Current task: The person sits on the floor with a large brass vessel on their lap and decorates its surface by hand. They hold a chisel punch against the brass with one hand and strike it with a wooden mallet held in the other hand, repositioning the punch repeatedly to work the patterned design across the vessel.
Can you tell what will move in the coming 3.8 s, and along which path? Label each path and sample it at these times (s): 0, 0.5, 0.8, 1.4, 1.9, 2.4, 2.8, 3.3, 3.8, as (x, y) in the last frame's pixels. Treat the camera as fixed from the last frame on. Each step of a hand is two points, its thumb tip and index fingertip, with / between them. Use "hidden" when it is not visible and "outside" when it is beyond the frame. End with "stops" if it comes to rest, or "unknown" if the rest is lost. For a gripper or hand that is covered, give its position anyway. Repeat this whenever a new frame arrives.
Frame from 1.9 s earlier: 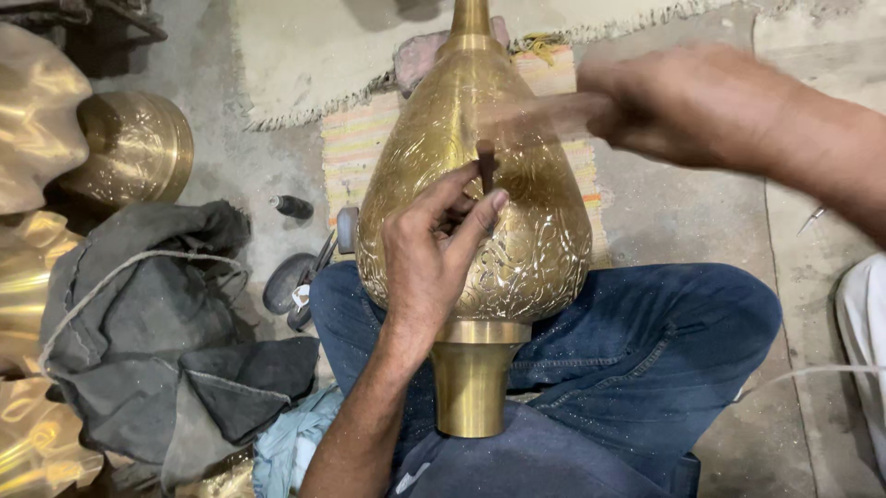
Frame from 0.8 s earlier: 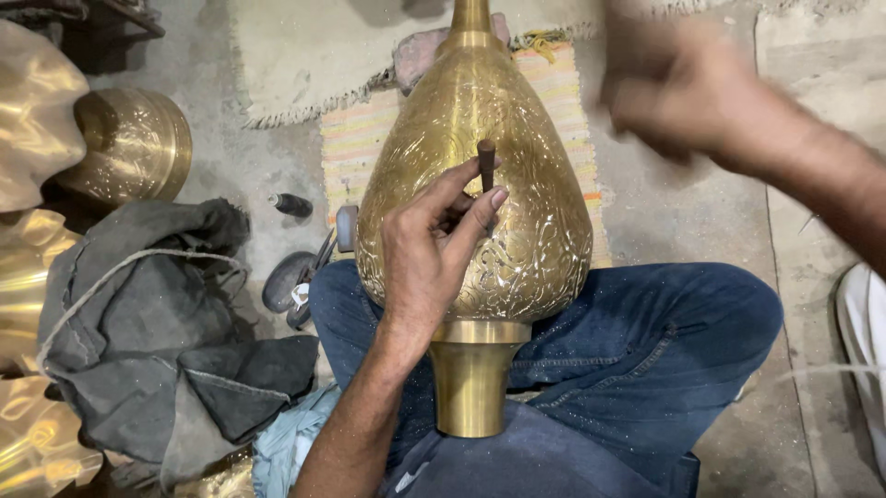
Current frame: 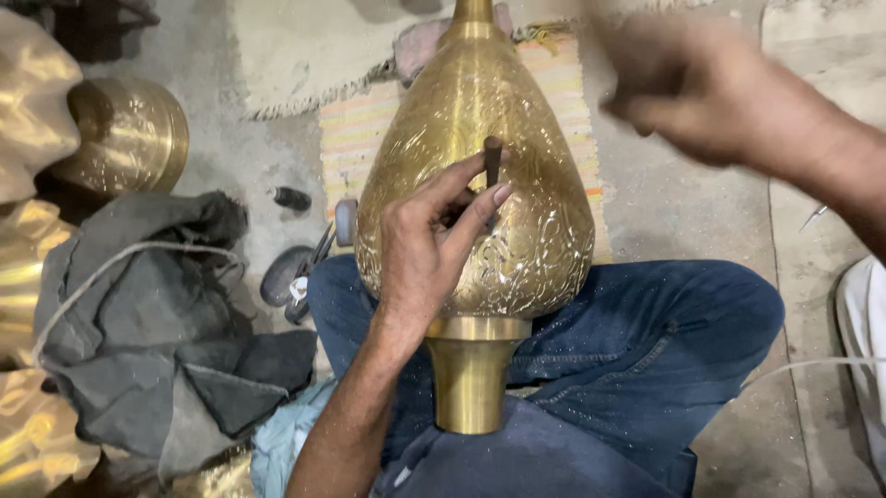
wooden mallet stick: (630, 48) (634, 54) (579, 120) (573, 129) (627, 5) (561, 50) (617, 26) (624, 14) (551, 60)
right hand: (623, 122)/(631, 100) (618, 127)/(623, 91) (629, 127)/(642, 101) (596, 142)/(587, 115) (624, 25)/(641, 42) (608, 61)/(614, 42) (587, 84)/(596, 56) (602, 47)/(621, 71) (603, 60)/(607, 47)

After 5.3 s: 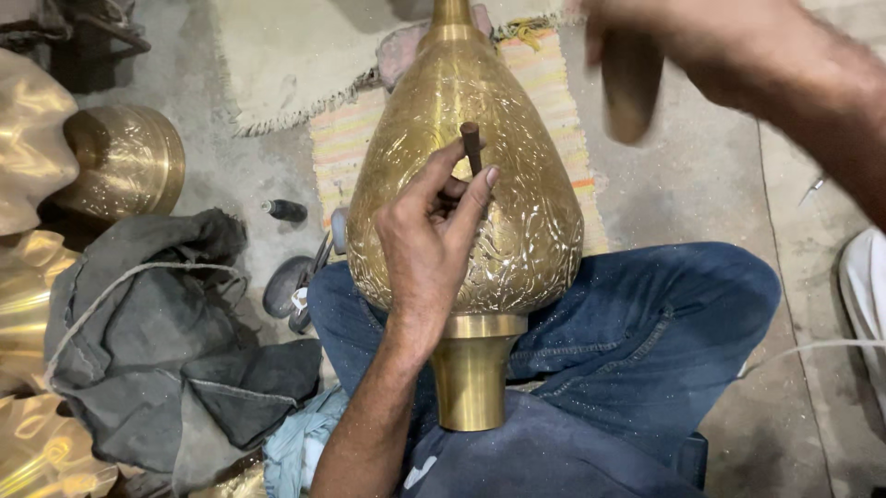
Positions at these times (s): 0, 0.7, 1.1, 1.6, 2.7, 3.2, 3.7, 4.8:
dark metal chisel punch: (473, 151) (476, 157) (475, 152) (477, 154) (368, 147) (281, 194) (292, 197) (457, 187)
wooden mallet stick: (630, 76) (547, 87) (612, 28) (573, 30) (611, 98) (597, 178) (593, 146) (524, 115)
large engraved brass vase: (465, 206) (465, 206) (465, 206) (465, 206) (465, 206) (454, 207) (444, 210) (446, 218)
left hand: (486, 179)/(464, 147) (486, 181)/(463, 149) (486, 180)/(466, 150) (489, 180)/(470, 145) (390, 162)/(387, 137) (260, 158)/(276, 143) (315, 177)/(312, 158) (469, 212)/(458, 188)
right hand: (557, 36)/(561, 41) (576, 69)/(596, 55) (581, 81)/(597, 77) (579, 90)/(590, 71) (557, 128)/(571, 117) (541, 149)/(547, 173) (550, 164)/(581, 163) (573, 105)/(569, 58)

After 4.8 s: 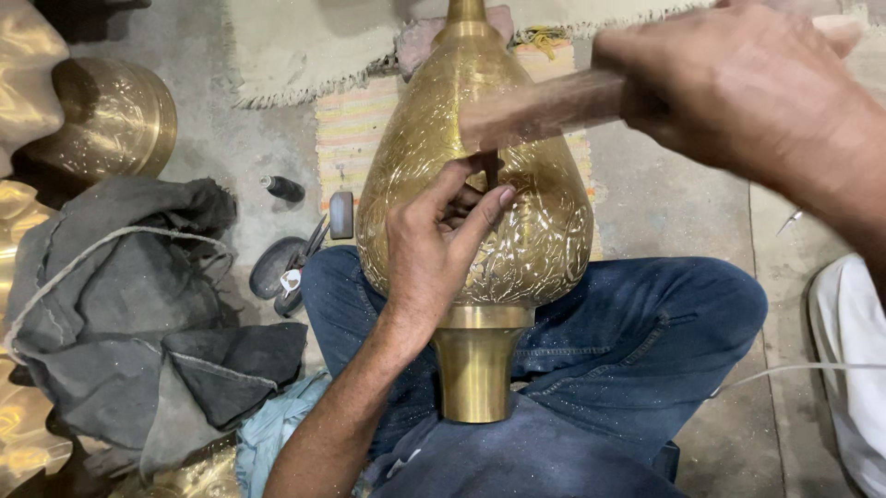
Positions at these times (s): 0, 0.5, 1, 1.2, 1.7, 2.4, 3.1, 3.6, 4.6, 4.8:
dark metal chisel punch: (491, 172) (494, 174) (488, 166) (492, 169) (496, 175) (501, 174) (498, 170) (499, 170) (423, 136) (514, 167)
wooden mallet stick: (568, 107) (567, 115) (580, 81) (586, 56) (566, 119) (581, 117) (630, 53) (661, 67) (602, 153) (582, 176)
left hand: (501, 196)/(491, 173) (502, 199)/(489, 178) (500, 199)/(486, 164) (501, 200)/(488, 165) (503, 203)/(490, 184) (507, 202)/(493, 171) (502, 204)/(490, 171) (507, 203)/(493, 164) (454, 161)/(443, 125) (506, 200)/(502, 159)
right hand: (617, 102)/(621, 56) (624, 111)/(629, 78) (618, 116)/(624, 55) (618, 115)/(624, 61) (629, 114)/(636, 79) (641, 115)/(649, 78) (632, 121)/(644, 67) (636, 119)/(631, 78) (619, 185)/(633, 153) (607, 202)/(611, 175)

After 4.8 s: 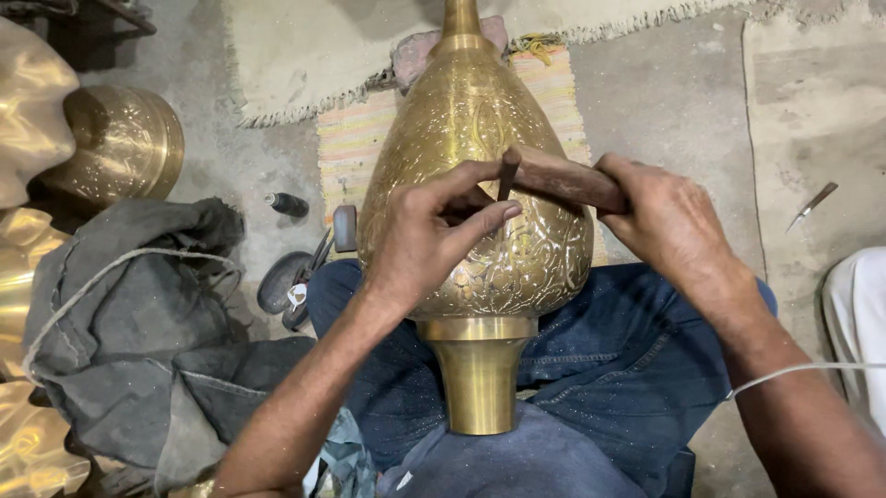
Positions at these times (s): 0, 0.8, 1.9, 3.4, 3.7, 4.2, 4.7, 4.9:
dark metal chisel punch: (507, 178) (526, 181) stops
wooden mallet stick: (579, 183) (678, 112) (676, 116) (607, 161) (608, 153) (600, 157) (597, 158) (659, 119)
left hand: (500, 212)/(495, 171) (516, 217)/(524, 176) (514, 216)/(521, 180) (512, 215)/(516, 180) (513, 214)/(516, 174) stops
right hand: (605, 208)/(608, 180) (629, 166)/(657, 148) (636, 183)/(663, 160) (633, 191)/(649, 160) (629, 187)/(642, 155) (629, 174)/(639, 155) (624, 183)/(636, 156) (622, 178)/(637, 156)

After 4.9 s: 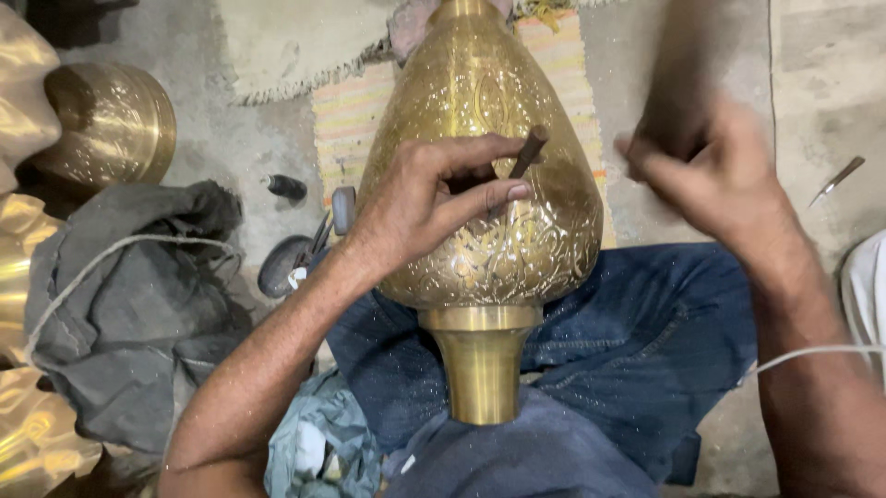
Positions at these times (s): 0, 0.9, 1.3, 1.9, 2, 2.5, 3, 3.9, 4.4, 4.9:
dark metal chisel punch: (527, 154) (531, 157) (530, 161) (534, 160) (535, 160) (501, 150) (396, 148) (526, 159) stops
wooden mallet stick: (681, 86) (701, 115) (631, 140) (693, 126) (647, 149) (639, 162) (609, 196) (713, 83) (626, 146) (628, 151)
left hand: (518, 196)/(524, 149) (517, 198)/(524, 155) (519, 198)/(526, 155) (519, 199)/(529, 158) (516, 201)/(526, 160) (488, 177)/(498, 141) (414, 181)/(414, 141) (507, 206)/(521, 161) stops
right hand: (638, 154)/(655, 128) (640, 162)/(661, 137) (655, 162)/(675, 139) (656, 174)/(680, 156) (660, 179)/(680, 165) (658, 205)/(681, 179) (630, 235)/(643, 202) (645, 151)/(678, 127) (649, 181)/(674, 145) (647, 184)/(669, 153)

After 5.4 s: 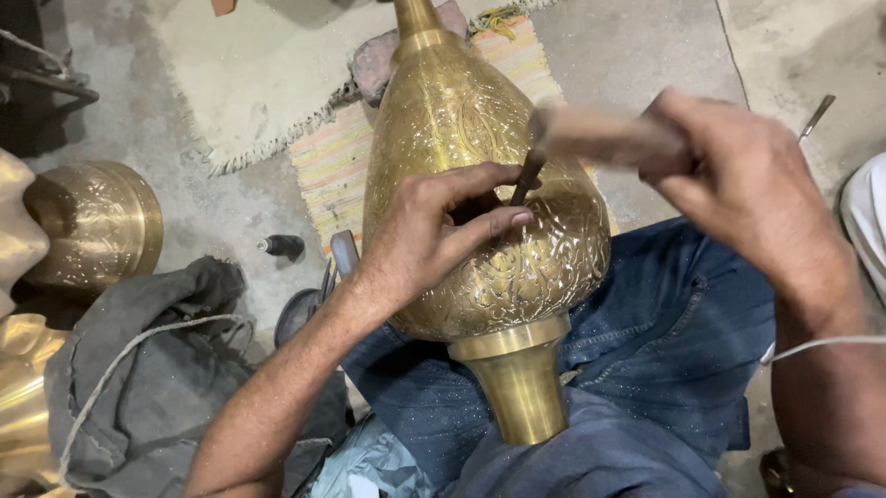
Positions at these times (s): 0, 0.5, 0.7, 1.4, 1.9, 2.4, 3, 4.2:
wooden mallet stick: (623, 138) (651, 111) (626, 131) (616, 154) (625, 138) (652, 126) (626, 148) (616, 151)

